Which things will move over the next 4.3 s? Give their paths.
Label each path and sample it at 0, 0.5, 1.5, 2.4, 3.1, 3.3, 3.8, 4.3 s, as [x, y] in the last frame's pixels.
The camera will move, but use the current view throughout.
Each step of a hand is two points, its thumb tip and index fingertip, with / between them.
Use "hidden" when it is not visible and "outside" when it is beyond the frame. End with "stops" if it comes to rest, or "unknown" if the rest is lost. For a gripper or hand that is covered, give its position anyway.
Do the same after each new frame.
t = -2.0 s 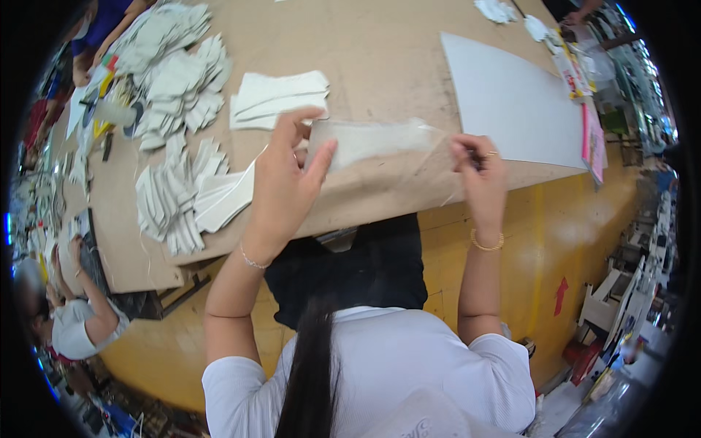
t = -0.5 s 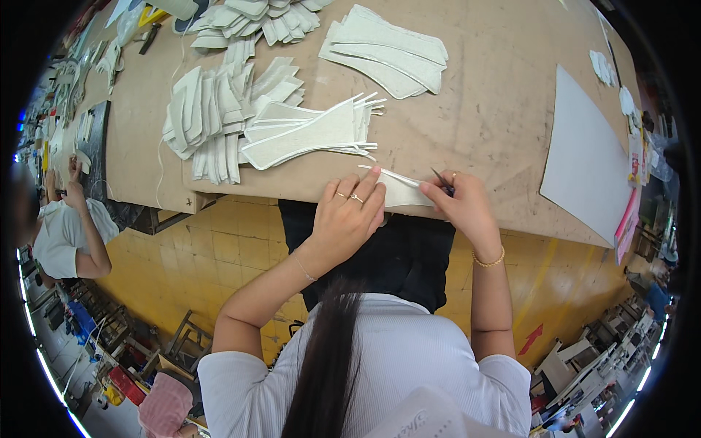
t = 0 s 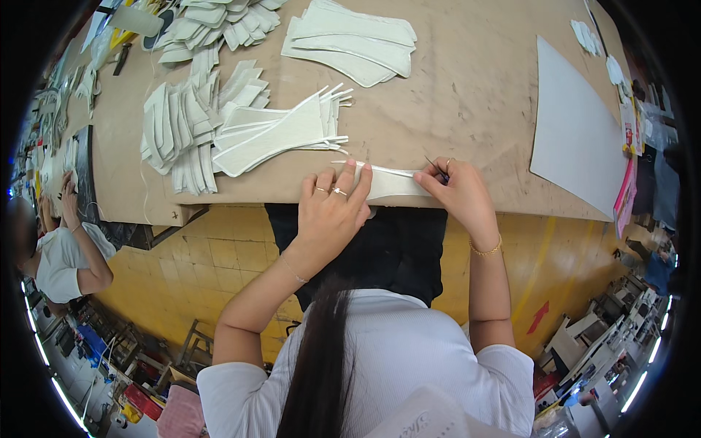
dark thread snips: [438, 172] [435, 169] [471, 165] [464, 176] [444, 221] [441, 221] [442, 222] [456, 180]
thin white tape strip: [392, 171] [398, 171] [423, 171] [438, 171] [439, 182] [437, 182] [438, 181] [415, 148]
left hand: [359, 201]/[366, 167] [360, 200]/[392, 171] [396, 205]/[403, 175] [413, 202]/[435, 173] [407, 205]/[428, 171] [409, 203]/[427, 173] [422, 160]/[424, 155] [382, 174]/[389, 148]
right hand: [418, 176]/[430, 179] [418, 174]/[430, 174] [452, 172]/[460, 173] [453, 177]/[457, 169] [447, 224]/[444, 195] [446, 223]/[442, 194] [446, 218]/[442, 195] [442, 172]/[443, 162]

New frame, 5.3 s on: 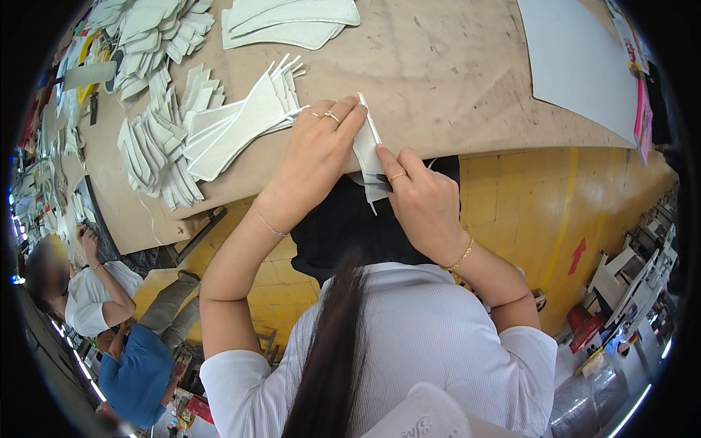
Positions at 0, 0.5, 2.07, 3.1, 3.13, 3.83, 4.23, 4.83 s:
white fabric panel: [367, 148] [366, 149] [352, 116] [358, 120] [358, 119] [366, 123] [397, 101] [386, 121]
dark thread snips: [382, 182] [379, 181] [410, 156] [440, 176] [440, 176] [459, 152] [497, 67] [440, 73]
thin white tape strip: [371, 125] [372, 126] [384, 121] [411, 140] [412, 139] [432, 140] [482, 109] [427, 72]
left hand: [348, 132]/[363, 106] [348, 133]/[363, 105] [353, 147]/[372, 116] [382, 168]/[393, 133] [382, 167]/[394, 133] [399, 138]/[404, 121] [421, 74]/[408, 70] [412, 89]/[400, 86]
right hand: [395, 180]/[385, 148] [393, 178]/[384, 147] [421, 151]/[404, 130] [453, 167]/[427, 147] [450, 167]/[428, 147] [464, 148]/[453, 136] [484, 65]/[491, 48] [439, 76]/[442, 62]

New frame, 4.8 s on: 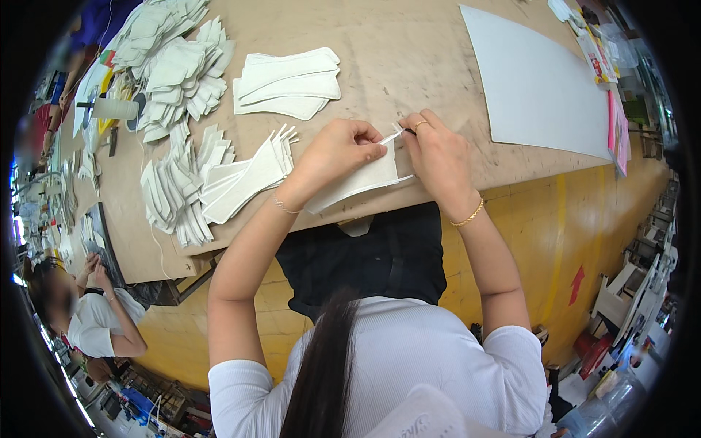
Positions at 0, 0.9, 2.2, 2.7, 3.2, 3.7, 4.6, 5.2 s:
white fabric panel: [356, 178] [241, 188] stops
white fabric panel: [289, 66] [290, 66] [360, 200] [343, 202] [346, 203] [351, 202] [357, 198] [363, 199]
dark thread snips: [406, 134] [437, 150] [357, 203] [355, 183] [357, 181] [385, 179] [380, 179] [426, 167]
thin white tape strip: [395, 134] [413, 136] [317, 204] [324, 188] [329, 188] [352, 189] [328, 190] [385, 183]
left hand: [382, 149]/[375, 147] [261, 80]/[247, 74] [343, 225]/[337, 205] [342, 224]/[335, 201] [329, 225]/[334, 202] [335, 222]/[333, 188] [354, 221]/[359, 190] [356, 221]/[365, 190]
right hand: [406, 136]/[408, 123] [418, 147]/[424, 140] [332, 207]/[338, 207] [342, 191]/[351, 193] [343, 189]/[355, 192] [367, 187]/[381, 187] [369, 188]/[384, 182] [409, 176]/[421, 176]

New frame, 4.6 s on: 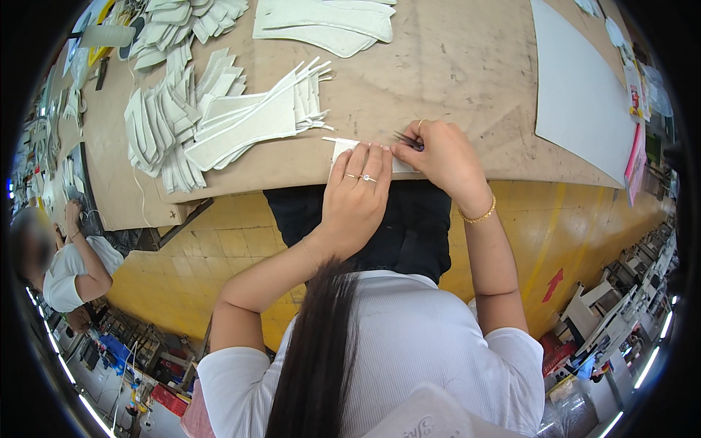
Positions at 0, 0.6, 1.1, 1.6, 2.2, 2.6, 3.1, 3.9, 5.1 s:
dark thread snips: [410, 141] [462, 140] [459, 138] [457, 138] [466, 154] [464, 147] [460, 143] [449, 196] [453, 196]
thin white tape strip: [348, 142] [415, 146] [422, 146] [419, 147] [422, 154] [424, 151] [424, 148] [437, 158] [440, 166]
left hand: [373, 182]/[387, 149] [374, 183]/[393, 151] [397, 182]/[412, 150] [408, 194]/[417, 158] [401, 191]/[409, 159] [402, 188]/[405, 152] [407, 189]/[414, 153] [409, 183]/[431, 149] [401, 173]/[426, 160]
right hand: [396, 149]/[413, 145] [442, 145]/[453, 147] [441, 146]/[453, 145] [441, 144]/[452, 144] [442, 159]/[453, 163] [445, 151]/[454, 152] [443, 147]/[455, 148] [452, 189]/[448, 171] [446, 189]/[447, 166]

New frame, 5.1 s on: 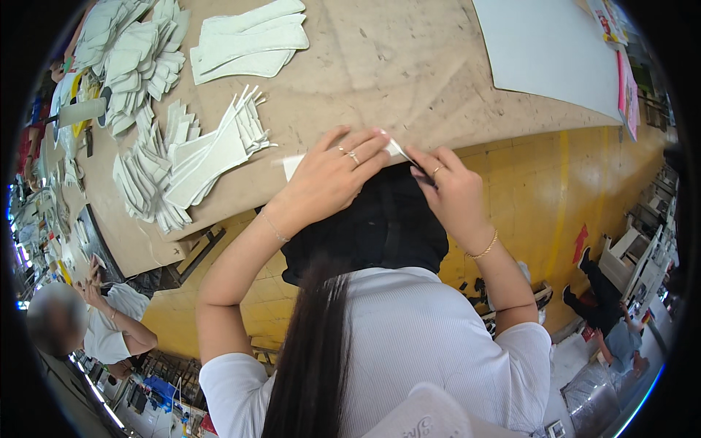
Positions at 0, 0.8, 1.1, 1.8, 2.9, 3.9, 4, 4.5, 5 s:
white fabric panel: [345, 157] [344, 164] [342, 165] [338, 163] [338, 160] [318, 134] stops
dark thread snips: [423, 177] [382, 185] [377, 188] [372, 187] [371, 183] [384, 166] stops
thin white tape strip: [400, 150] [348, 149] [344, 150] [340, 142] [347, 152] [342, 140] [342, 140] [347, 141] [352, 144]
left hand: [361, 168]/[382, 148] [327, 152]/[327, 126] [325, 153]/[325, 127] [317, 152]/[326, 120] [323, 183]/[342, 152] [306, 159]/[325, 129] [307, 159]/[326, 130] [312, 160]/[332, 136] [305, 156]/[340, 139]
right hand: [415, 173]/[408, 148] [370, 183]/[363, 163] [361, 187]/[352, 157] [359, 190]/[346, 159] [362, 187]/[347, 156] [373, 170]/[356, 148] [374, 170]/[357, 149] [382, 168]/[360, 148] [385, 175]/[362, 149]

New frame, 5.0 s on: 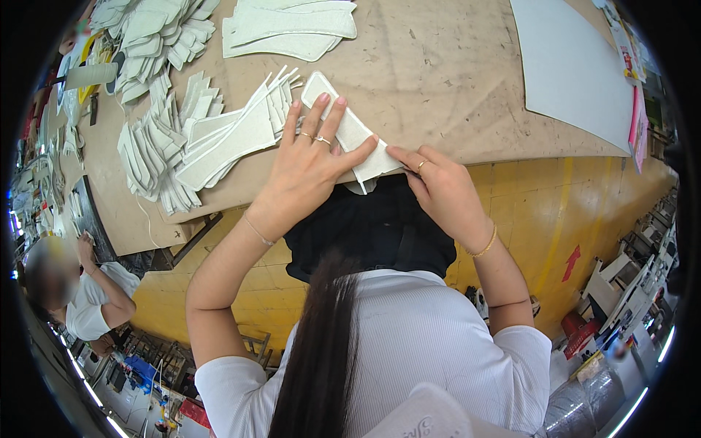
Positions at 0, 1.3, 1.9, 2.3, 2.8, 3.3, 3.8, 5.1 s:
white fabric panel: [349, 129] [348, 125] [376, 96] [375, 115] [333, 133] [240, 135] stops
dark thread snips: [414, 173] hidden [487, 72] [454, 97] [466, 82] [618, 63] hidden hidden
thin white tape strip: [382, 142] [397, 158] [461, 124] [432, 87] [462, 145] [545, 19] [401, 66] [447, 102]
left hand: [331, 149]/[371, 136] [365, 166]/[387, 146] [419, 83]/[411, 69] [415, 100]/[408, 85] [366, 112]/[357, 92] [442, 162]/[442, 126] [415, 145]/[417, 151] [409, 169]/[412, 169]
right hand: [411, 178]/[392, 149] [421, 197]/[405, 171] [475, 75]/[477, 51] [452, 109]/[455, 82] [456, 85]/[461, 67] unknown

